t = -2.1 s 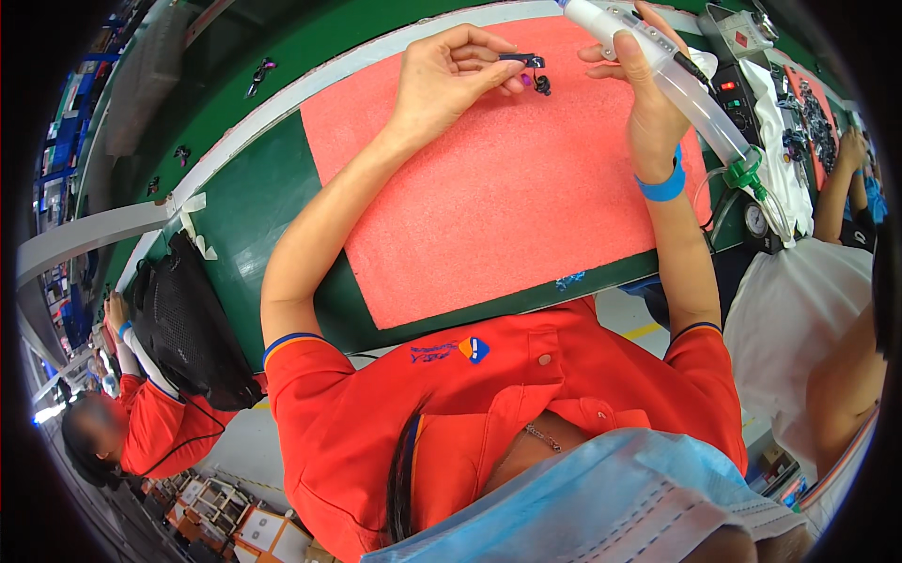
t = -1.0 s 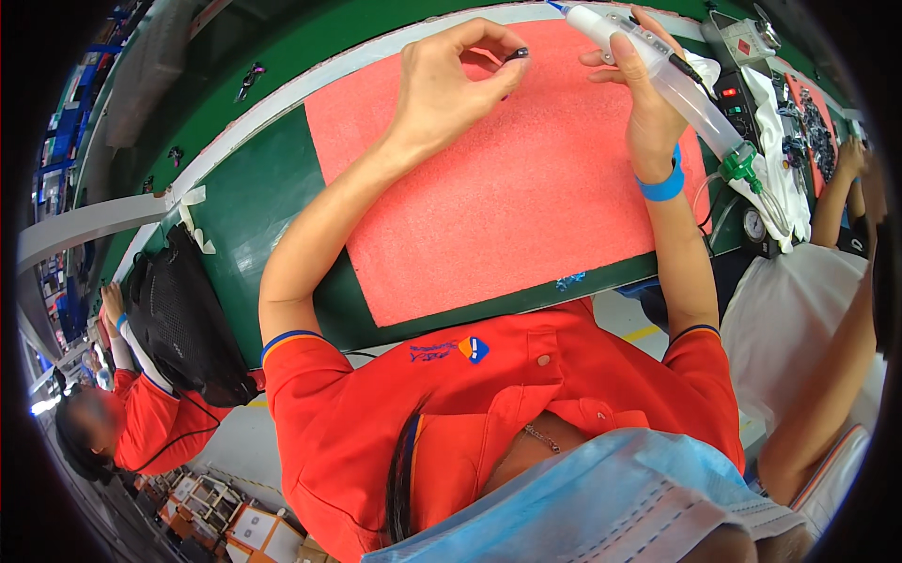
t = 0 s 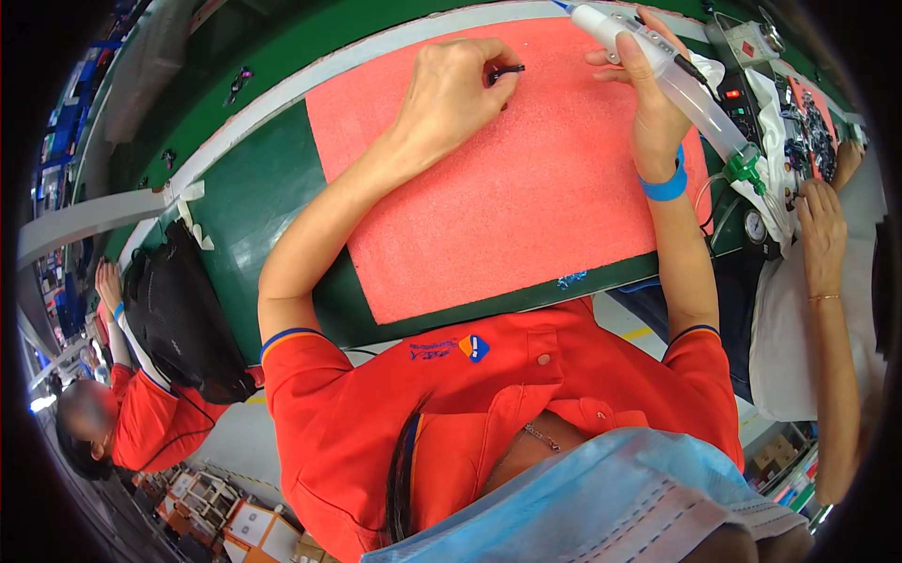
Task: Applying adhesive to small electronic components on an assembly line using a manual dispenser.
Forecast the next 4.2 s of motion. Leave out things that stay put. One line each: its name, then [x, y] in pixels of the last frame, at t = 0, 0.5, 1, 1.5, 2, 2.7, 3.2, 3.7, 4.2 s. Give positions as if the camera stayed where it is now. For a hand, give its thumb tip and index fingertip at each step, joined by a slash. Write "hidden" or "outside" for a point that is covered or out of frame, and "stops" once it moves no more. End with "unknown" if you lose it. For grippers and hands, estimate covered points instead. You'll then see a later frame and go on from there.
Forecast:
syringe adhesive dispenser: [674, 80] [674, 92] [697, 108] [710, 94] [687, 104] [671, 108] [660, 103] stops
small black earbud assembly: [505, 72] outside outside outside stops
small black earbud assembly: hidden [725, 10] [725, 10] outside outside [540, 43] stops
left hand: [507, 73]/[507, 62] outside outside outside outside [528, 48]/[530, 48] [529, 46]/[532, 48] unknown
right hand: [623, 38]/[639, 10] [626, 46]/[641, 24] [663, 59]/[697, 39] [667, 46]/[738, 44] [648, 65]/[689, 42] [615, 67]/[630, 43] [599, 66]/[618, 44] stops

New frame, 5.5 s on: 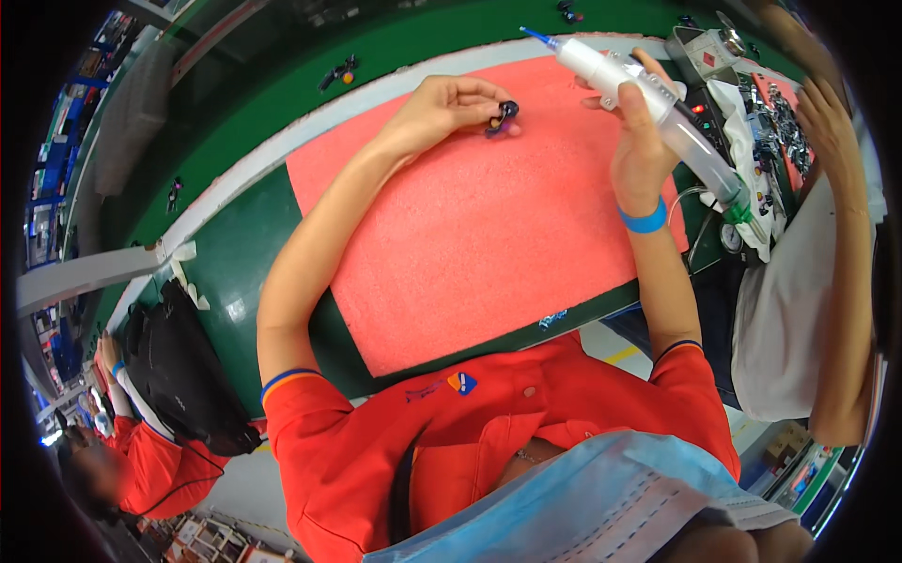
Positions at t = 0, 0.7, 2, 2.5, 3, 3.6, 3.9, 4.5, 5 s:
syringe adhesive dispenser: [655, 110] [633, 146] [653, 140] [654, 137] [654, 132] stops
small black earbud assembly: [503, 115] [495, 109] [485, 94] [500, 97] [492, 82] [503, 75] [506, 85] [403, 42] hidden
small black earbud assembly: [569, 11] [569, 11] [569, 11] [569, 11] [569, 11] [569, 11] [569, 11] [569, 11] [540, 21]
left hand: [496, 102]/[511, 98] [498, 100]/[510, 97] [483, 83]/[482, 74] [492, 89]/[490, 75] [478, 71]/[475, 58] [481, 72]/[473, 58] [485, 79]/[479, 65] [388, 34]/[386, 28] [491, 7]/[478, 1]
right hand: [627, 85]/[637, 51] [575, 116]/[589, 89] [616, 113]/[654, 72] [615, 99]/[644, 69] [613, 95]/[640, 64] [615, 88]/[639, 60] [609, 87]/[631, 58] [607, 86]/[632, 59] [600, 90]/[624, 61]

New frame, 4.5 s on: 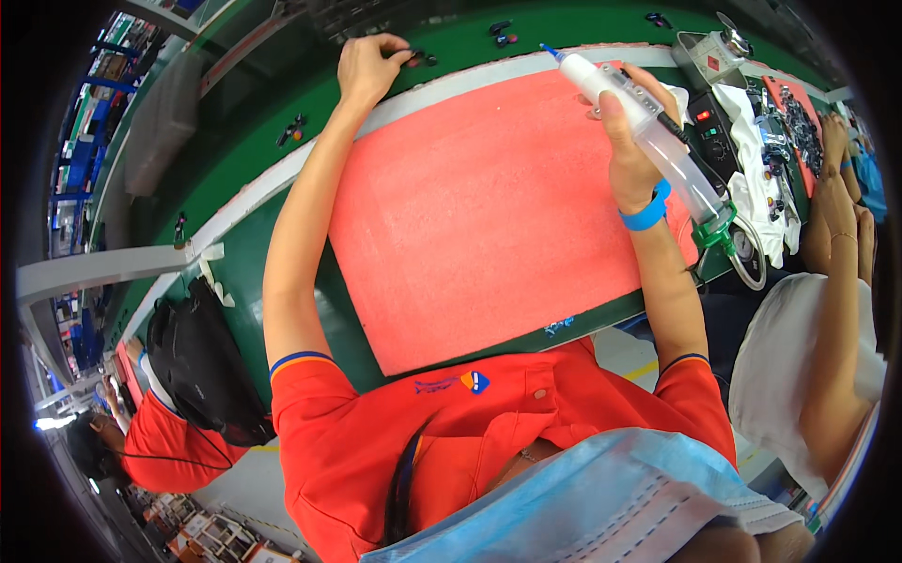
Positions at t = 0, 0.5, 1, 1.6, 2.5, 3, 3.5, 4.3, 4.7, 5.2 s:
syringe adhesive dispenser: [648, 134] [649, 134] [636, 137] [649, 135] [624, 139] [623, 139] [626, 139] [663, 141] [641, 152] [620, 147]
small black earbud assembly: [419, 59] hidden hidden [361, 91] stops
small black earbud assembly: [503, 34] [506, 43] [508, 52] [526, 101] [507, 101] [511, 101] [514, 101] [508, 84] [501, 109] [504, 111]
left hand: [406, 52]/[403, 46] [503, 23]/[490, 18] [459, 33]/[456, 32] [501, 95]/[499, 110] [500, 96]/[498, 93] unknown
right hand: [605, 95]/[629, 67] [598, 100]/[621, 70] [587, 97]/[611, 70] [599, 104]/[619, 71] [571, 111]/[589, 86] [568, 112]/[583, 88] [569, 112]/[586, 88] [630, 104]/[668, 72] [595, 122]/[610, 90] [560, 123]/[577, 94]

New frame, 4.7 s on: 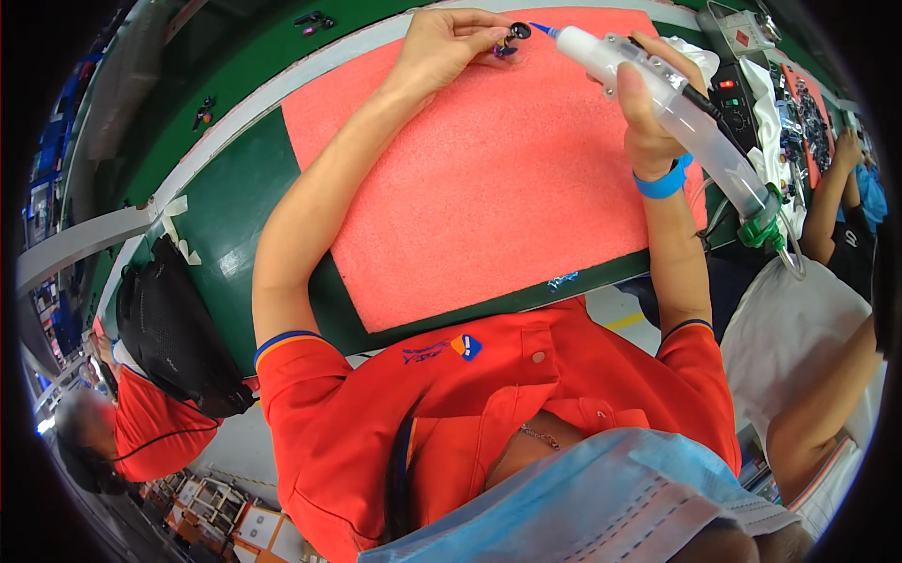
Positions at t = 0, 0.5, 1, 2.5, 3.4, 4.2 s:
syringe adhesive dispenser: [672, 107] [649, 97] [651, 97] [682, 95] [673, 101] [678, 85]
small black earbud assembly: [513, 38] [515, 42] [516, 44] [525, 28] [345, 5] [345, 5]
small black earbud assembly: [755, 12] [755, 12] [755, 12] [755, 12] [755, 12] outside
left hand: [503, 27]/[511, 28] [503, 33]/[513, 32] [507, 33]/[517, 34] [504, 22]/[497, 6] outside outside
right hand: [625, 65]/[644, 36] [583, 61]/[605, 33] [587, 61]/[606, 35] [640, 46]/[668, 19] [627, 44]/[671, 22] [637, 34]/[669, 12]

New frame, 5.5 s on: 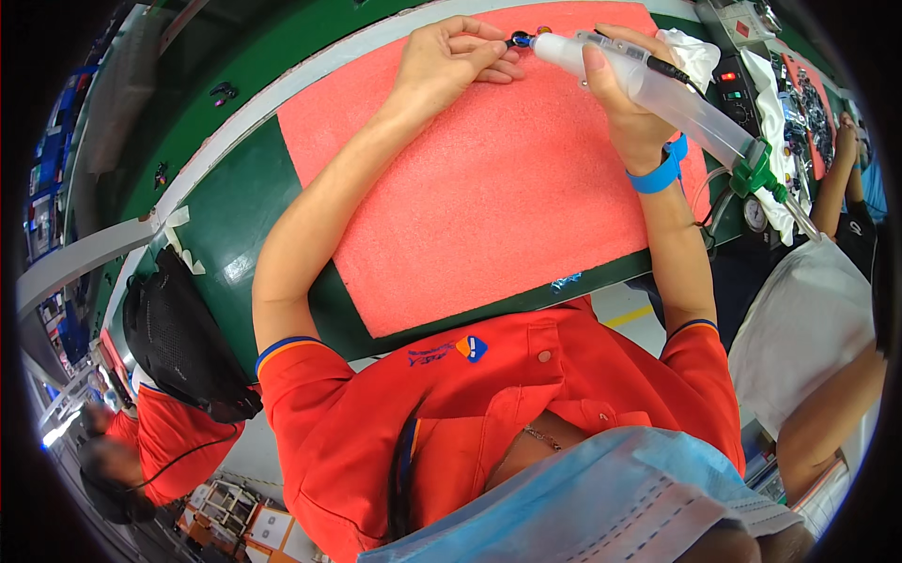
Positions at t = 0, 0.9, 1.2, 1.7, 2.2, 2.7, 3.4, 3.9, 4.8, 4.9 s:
syringe adhesive dispenser: [651, 89] [658, 84] [685, 106] [676, 95] [655, 95] [653, 96] [779, 112] [760, 111] [815, 141] [784, 109]
small black earbud assembly: [523, 39] [522, 41] [517, 37] [508, 45] [510, 50] [509, 53] outside outside stops
left hand: [503, 40]/[503, 38] [503, 40]/[503, 39] [496, 41]/[502, 36] [496, 38]/[505, 32] [499, 40]/[505, 36] [500, 41]/[508, 37] outside [645, 44]/[655, 32] [646, 48]/[667, 43] [622, 29]/[648, 18]
right hand: [580, 53]/[598, 31] [594, 47]/[606, 30] [632, 52]/[662, 27] [632, 54]/[650, 27] [588, 58]/[605, 32] [585, 59]/[599, 31] [752, 50]/[768, 39] [740, 76]/[739, 76] [817, 102]/[828, 92] [775, 66]/[793, 58]

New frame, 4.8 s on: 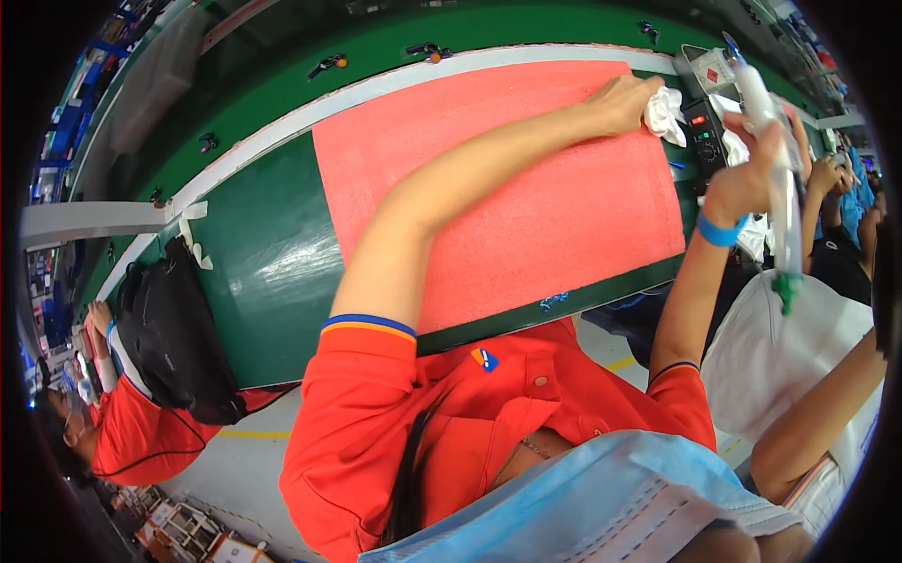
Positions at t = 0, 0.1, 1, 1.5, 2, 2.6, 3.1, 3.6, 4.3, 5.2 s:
syringe adhesive dispenser: [772, 155] [744, 134] [706, 161] [691, 157] [691, 155] [626, 142] [667, 148] [652, 155] stops
small black earbud assembly: [648, 31] [648, 31] [648, 31] [609, 50] [549, 85] [557, 123] [548, 99] [547, 108] stops
left hand: [633, 102]/[651, 97] [614, 85]/[635, 74] [518, 8]/[531, 2] [638, 27]/[635, 24] [531, 81]/[527, 88] [548, 114]/[543, 122] [533, 100]/[533, 109] [534, 103]/[534, 110] unknown
right hand: [770, 118]/[782, 110] [734, 98]/[752, 89] [679, 115]/[721, 104] [665, 110]/[707, 99] [668, 120]/[674, 94] [579, 121]/[598, 84] [629, 116]/[639, 86] [608, 124]/[621, 106] [601, 122]/[614, 103] [597, 124]/[612, 106]

